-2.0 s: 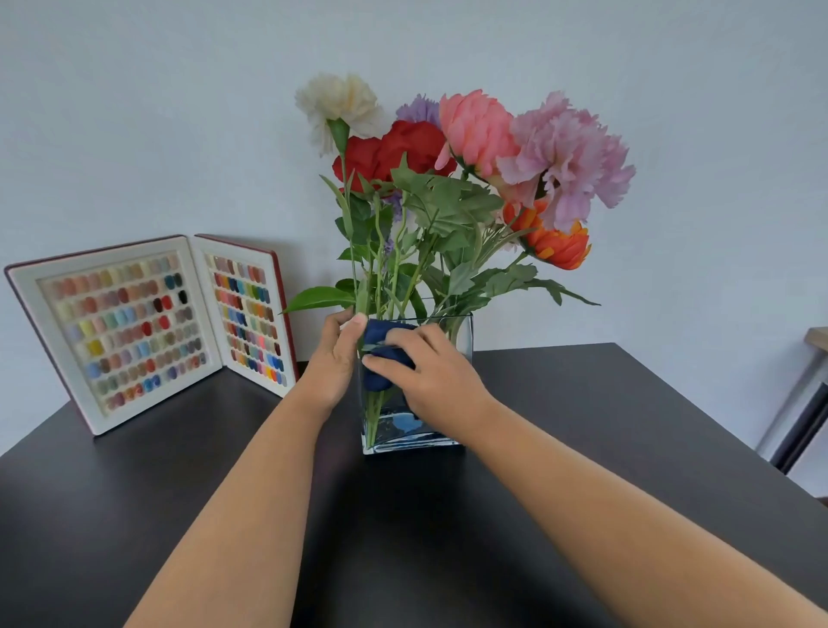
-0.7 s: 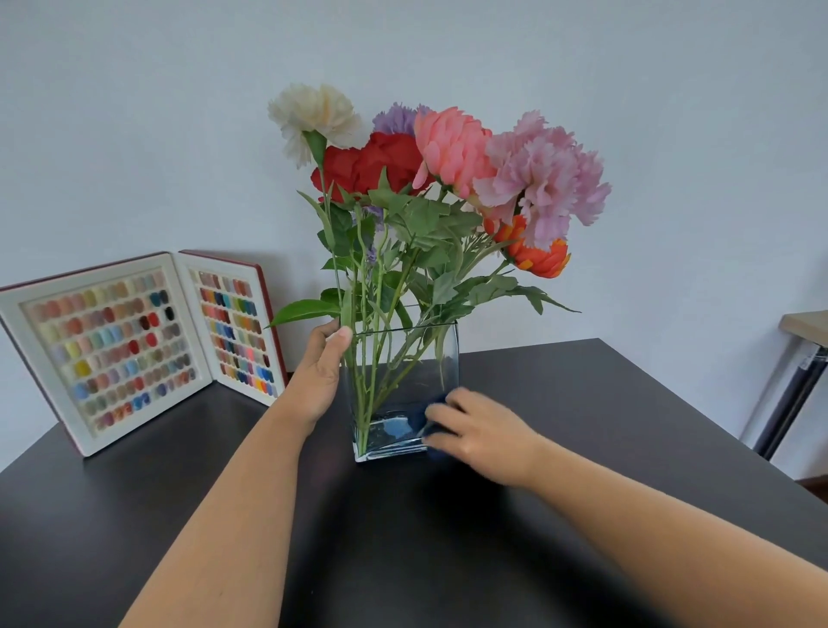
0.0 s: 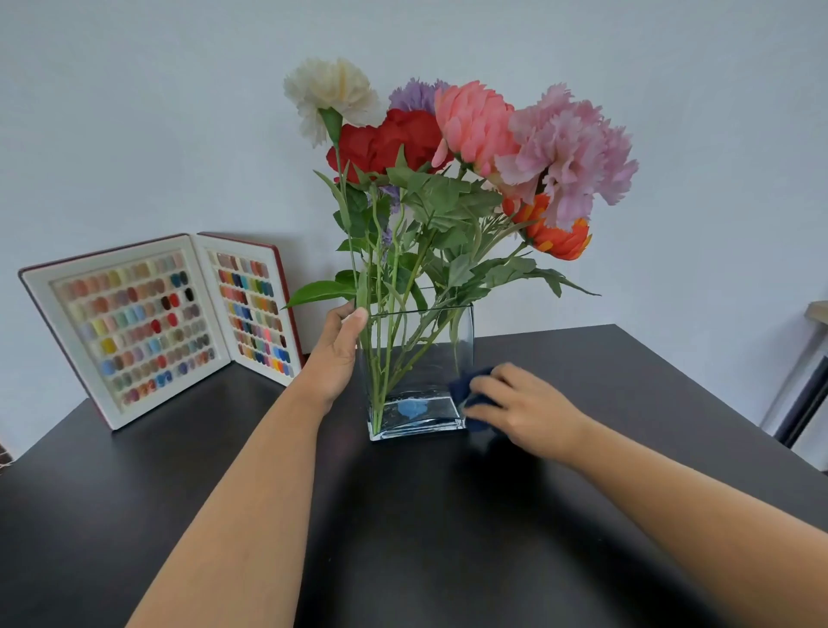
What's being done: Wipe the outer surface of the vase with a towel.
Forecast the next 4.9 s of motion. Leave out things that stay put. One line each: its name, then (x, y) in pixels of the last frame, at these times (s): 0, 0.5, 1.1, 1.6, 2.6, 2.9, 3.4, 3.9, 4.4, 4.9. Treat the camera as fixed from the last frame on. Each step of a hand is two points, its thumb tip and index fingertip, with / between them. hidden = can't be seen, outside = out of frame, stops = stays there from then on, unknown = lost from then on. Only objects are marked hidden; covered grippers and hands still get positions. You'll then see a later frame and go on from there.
dark blue towel: (476, 395) (476, 403) (409, 416) (441, 413) (386, 418) (423, 335) (437, 376) (450, 415) (479, 374) (504, 369)
left hand: (361, 308)/(362, 304) (362, 309)/(363, 306) (361, 307)/(364, 308) (361, 315)/(364, 314) (342, 306)/(369, 309) (364, 310)/(372, 306) (379, 312)/(373, 303) stops
right hand: (486, 413)/(469, 404) (489, 419)/(466, 396) (392, 450)/(378, 441) (448, 439)/(441, 435) (403, 448)/(390, 443) (440, 341)/(420, 334) (450, 395)/(433, 386) (470, 444)/(452, 433) (489, 383)/(472, 370) (514, 347)/(507, 315)

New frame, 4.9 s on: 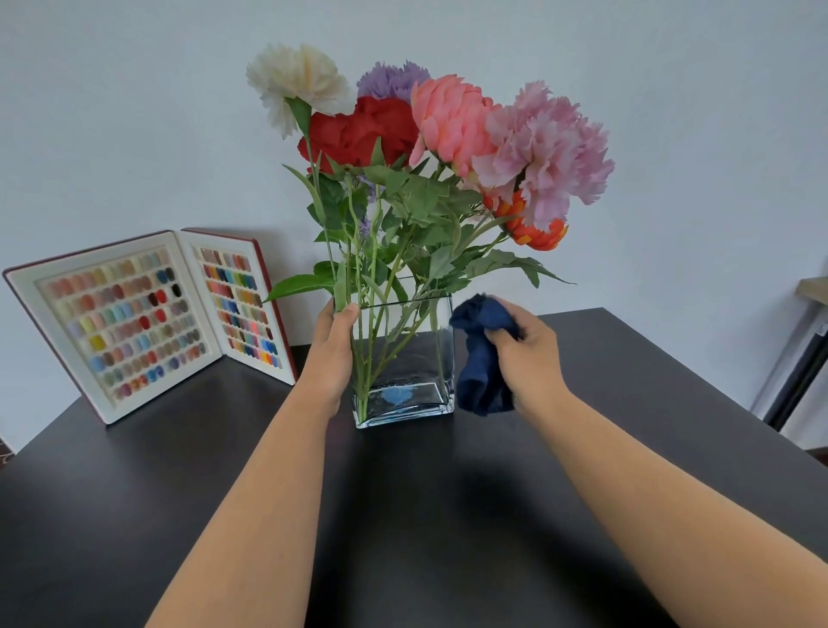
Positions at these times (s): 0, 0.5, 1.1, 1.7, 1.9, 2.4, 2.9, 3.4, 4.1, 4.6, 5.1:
dark blue towel: (483, 354) (474, 387) (479, 395) (432, 378) (369, 353) (396, 406) (372, 340) (384, 323) (431, 354) (448, 322) (466, 412)
left hand: (353, 300)/(344, 293) (352, 302)/(339, 294) (351, 302)/(343, 295) (356, 303)/(345, 299) (346, 296)/(347, 299) (348, 303)/(344, 295) (349, 305)/(355, 302) (348, 303)/(353, 296) (348, 303)/(361, 295) (347, 302)/(361, 297) (323, 305)/(323, 310)
right hand: (491, 332)/(483, 300) (478, 362)/(455, 336) (476, 366)/(452, 351) (449, 370)/(418, 344) (376, 360)/(342, 339) (334, 421)/(335, 410) (356, 359)/(345, 356) (386, 328)/(375, 319) (441, 369)/(426, 362) (458, 333)/(429, 324) (482, 396)/(438, 378)

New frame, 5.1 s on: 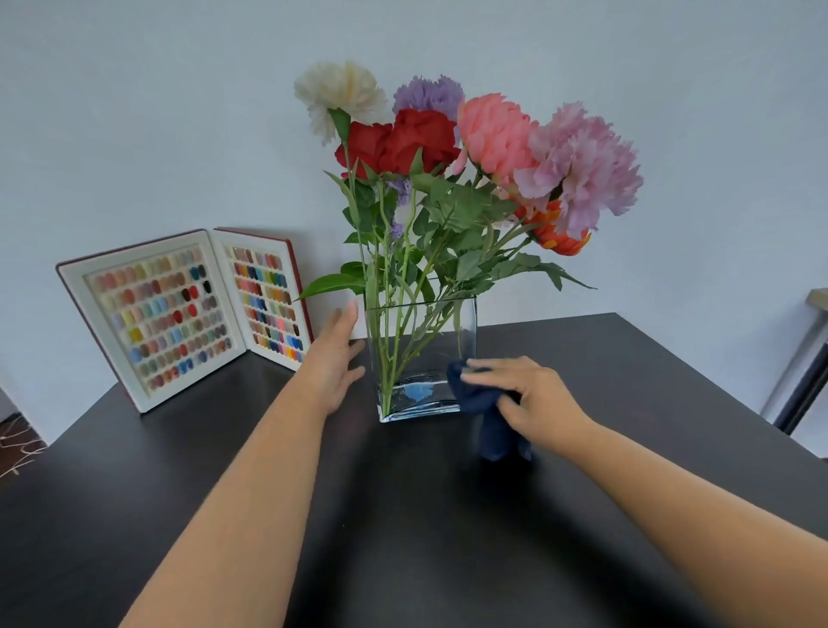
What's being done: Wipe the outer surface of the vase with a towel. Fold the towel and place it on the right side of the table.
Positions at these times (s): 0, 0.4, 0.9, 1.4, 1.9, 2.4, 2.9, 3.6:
dark blue towel: (489, 408) (496, 460) (536, 515) (681, 613) (822, 590) outside outside outside
left hand: (354, 303)/(350, 309) (484, 409)/(483, 412) (530, 462)/(547, 458) (642, 501)/(712, 492) (745, 475)/(767, 480) (811, 426)/outside outside outside/(755, 533)
right hand: (503, 393)/(463, 375) (486, 426)/(484, 385) (552, 490)/(583, 423) (776, 579)/(762, 563) outside outside outside outside/(790, 516)

